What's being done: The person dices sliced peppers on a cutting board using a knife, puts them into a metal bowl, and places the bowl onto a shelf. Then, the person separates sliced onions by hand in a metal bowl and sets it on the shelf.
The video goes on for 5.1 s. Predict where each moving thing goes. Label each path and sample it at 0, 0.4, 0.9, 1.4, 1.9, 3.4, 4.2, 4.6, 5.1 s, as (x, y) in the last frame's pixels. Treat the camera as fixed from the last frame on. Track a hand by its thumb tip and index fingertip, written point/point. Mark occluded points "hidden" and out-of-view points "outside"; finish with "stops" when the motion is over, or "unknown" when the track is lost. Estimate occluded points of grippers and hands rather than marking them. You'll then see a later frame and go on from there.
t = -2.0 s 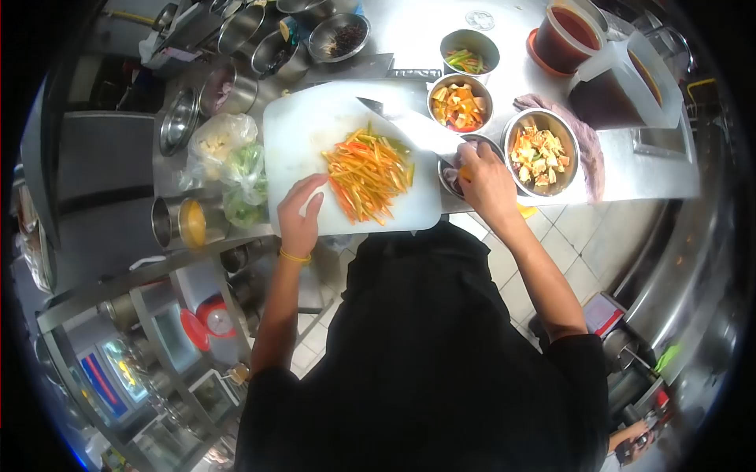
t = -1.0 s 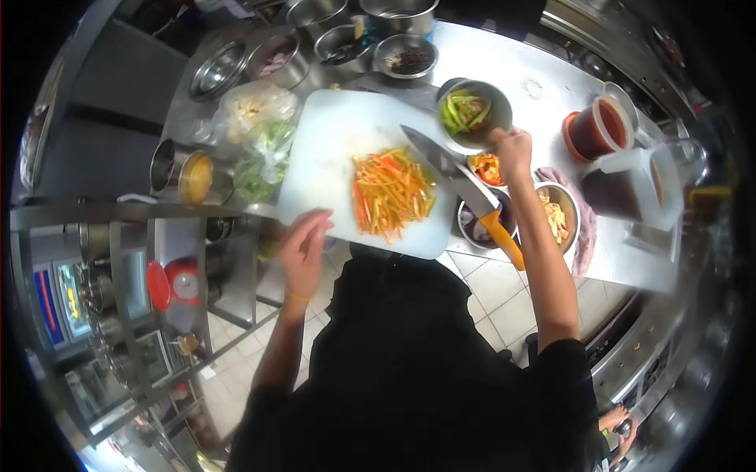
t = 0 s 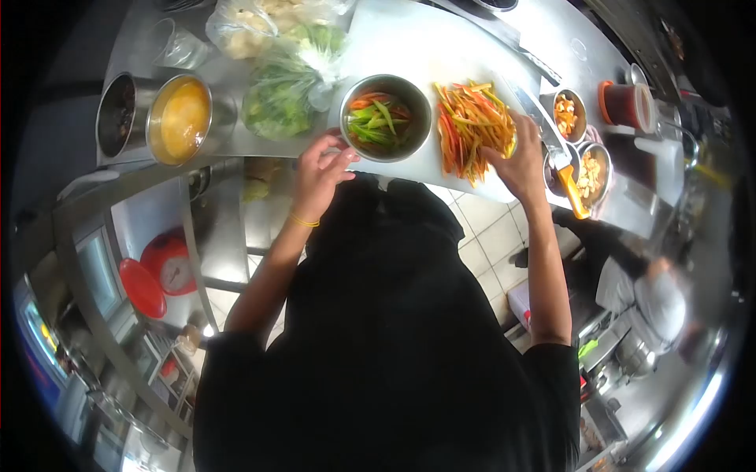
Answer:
small metal bowl of pepper strips: (385, 118) (385, 118) (385, 118) (400, 116) (407, 115) (427, 157) (389, 180) hidden (26, 278)
pile of sliced pepper strips: (474, 127) (463, 126) (468, 127) (468, 127) (473, 127) (479, 127) (484, 136) (469, 138) (443, 171)
handful of pepper strips: hidden hidden (515, 105) (390, 120) (407, 114) (427, 155) (391, 183) hidden hidden
left hand: (349, 149)/(349, 148) (321, 140)/(324, 137) (341, 124)/(335, 101) (370, 112)/(379, 86) (376, 127)/(368, 128) (404, 181)/(395, 191) (370, 213)/(361, 215) unknown
right hand: (487, 149)/(513, 110) (477, 136)/(482, 96) (525, 109)/(526, 85) (412, 115)/(385, 95) (464, 146)/(474, 122) (500, 123)/(502, 115) (509, 134)/(512, 119) (486, 148)/(486, 130) (417, 186)/(415, 164)

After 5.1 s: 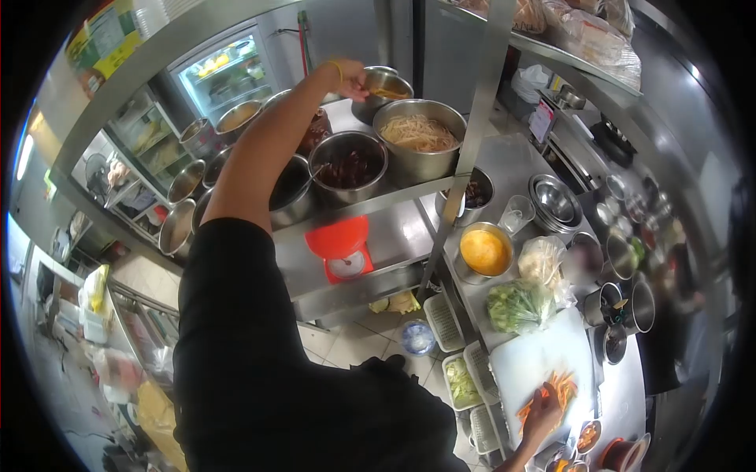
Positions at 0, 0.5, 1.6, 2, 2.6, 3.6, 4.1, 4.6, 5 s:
long knife with orange handle: (560, 453) hidden (559, 452) outside (530, 460) outside (545, 459) (548, 463) (551, 466)
pile of sliced pepper strips: (549, 398) (555, 388) (547, 413) (556, 412) (560, 402) (557, 395) (558, 394) (562, 395) (554, 385)
left hand: (365, 79)/(365, 83) (360, 59)/(361, 45) (567, 398)/(573, 398) (524, 407)/(554, 431) (548, 404)/(568, 406) (535, 441)/(540, 439) (532, 405)/(543, 402) (550, 420)/(575, 418) (547, 426)/(558, 425)
right hand: (539, 394)/(546, 385) (539, 393)/(545, 386) outside outside outside outside outside stops

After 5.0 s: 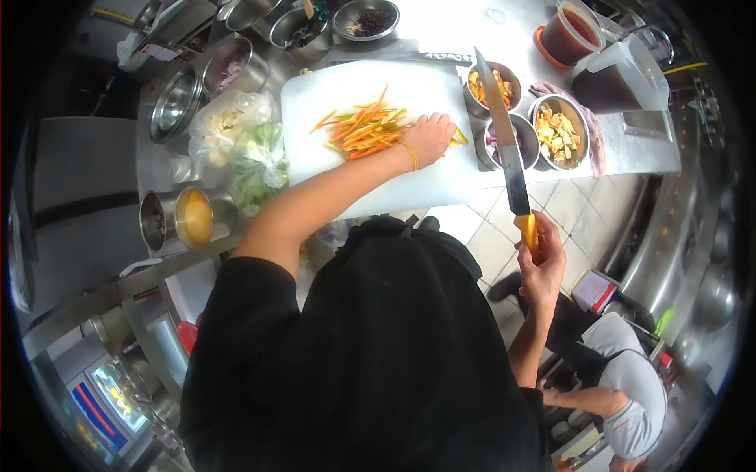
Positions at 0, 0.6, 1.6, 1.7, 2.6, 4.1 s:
long knife with orange handle: (510, 159) (510, 151) (507, 171) (513, 176) (513, 180) (476, 180)
left hand: (440, 149)/(445, 133) (382, 170)/(388, 154) (399, 113)/(397, 100) (400, 123)/(403, 107) (373, 152)/(380, 134) (331, 180)/(326, 179)
right hand: (525, 247)/(531, 215) (530, 238)/(534, 206) (523, 253)/(529, 221) (524, 256)/(530, 225) (528, 256)/(534, 225) (513, 250)/(512, 216)

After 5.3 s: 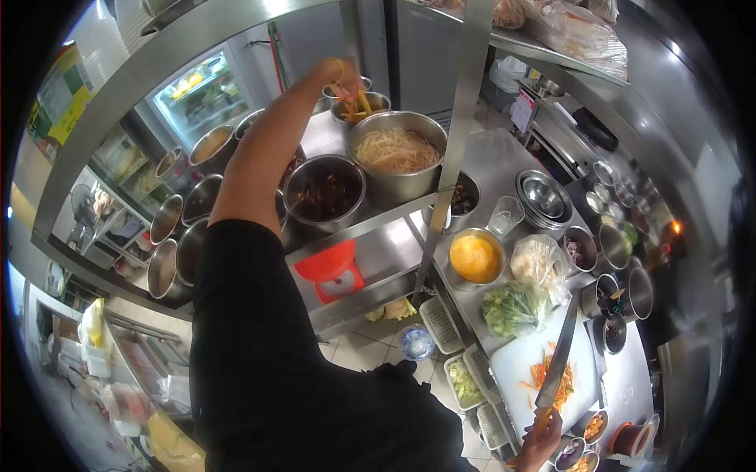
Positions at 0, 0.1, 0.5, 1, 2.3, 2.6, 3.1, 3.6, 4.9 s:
long knife with orange handle: (554, 375) (554, 373) (572, 385) (559, 469) (551, 443) (558, 443) (556, 437) (555, 435) (558, 440)
left hand: (362, 91)/(363, 93) (353, 86)/(359, 87) (466, 253)/(479, 236) (560, 418)/(565, 419) (546, 414)/(574, 399) (545, 399)/(582, 385) (564, 361)/(575, 341) (565, 396)/(580, 379) (546, 401)/(561, 395)
right hand: (535, 424)/(547, 412) (536, 421)/(546, 409) (546, 431)/(563, 415) outside (521, 467)/(537, 459) (527, 468)/(542, 460) (529, 464)/(545, 454) (531, 461)/(548, 450) (540, 458)/(543, 460)

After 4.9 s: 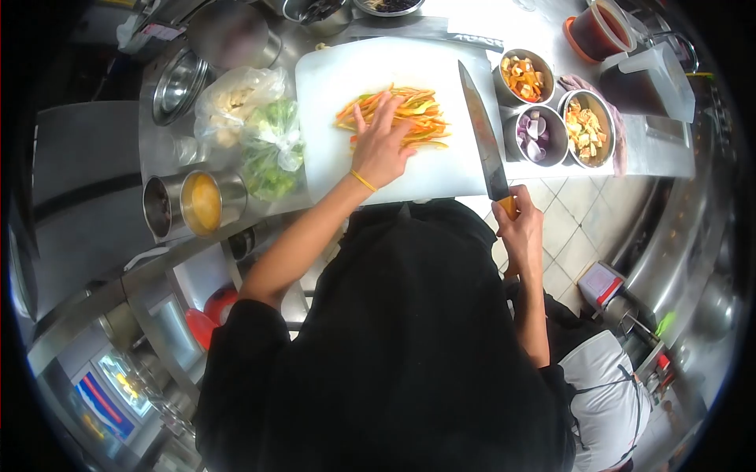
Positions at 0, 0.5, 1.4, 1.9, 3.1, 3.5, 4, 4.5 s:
long knife with orange handle: (490, 159) (474, 160) (456, 145) (452, 152) (462, 149) (463, 150) (454, 162) (450, 160)
pile of sliced pepper strips: (395, 120) (391, 119) (381, 119) (379, 119) (392, 127) (390, 122) (381, 122) (380, 121)
left hand: (411, 151)/(414, 126) (432, 134)/(426, 92) (419, 102)/(420, 101) (418, 103)/(417, 101) (426, 88)/(429, 86) (400, 96)/(404, 89) (410, 102)/(412, 97) (408, 103)/(410, 96)
right hand: (497, 205)/(507, 198) (483, 193)/(488, 182) (471, 178)/(472, 163) (467, 187)/(468, 169) (472, 174)/(473, 159) (478, 182)/(479, 168) (473, 201)/(473, 184) (465, 192)/(465, 173)

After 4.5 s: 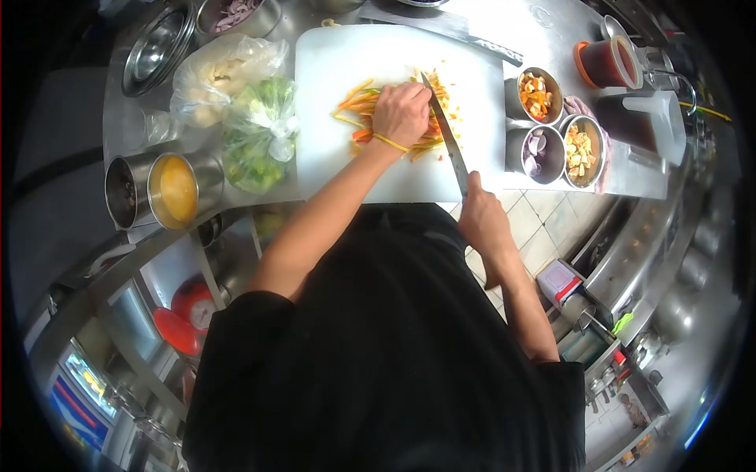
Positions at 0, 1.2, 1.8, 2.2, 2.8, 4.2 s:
long knife with orange handle: (459, 170) (451, 168) (471, 139) (457, 164) (450, 160) (435, 132)
left hand: (423, 103)/(426, 96) (420, 100)/(420, 97) (395, 85)/(387, 69) (408, 95)/(412, 82) (413, 98)/(416, 93) (410, 98)/(411, 97)
right hand: (471, 203)/(473, 185) (461, 199)/(463, 180) (470, 166)/(478, 157) (463, 191)/(469, 180) (462, 185)/(463, 176) (445, 158)/(448, 141)

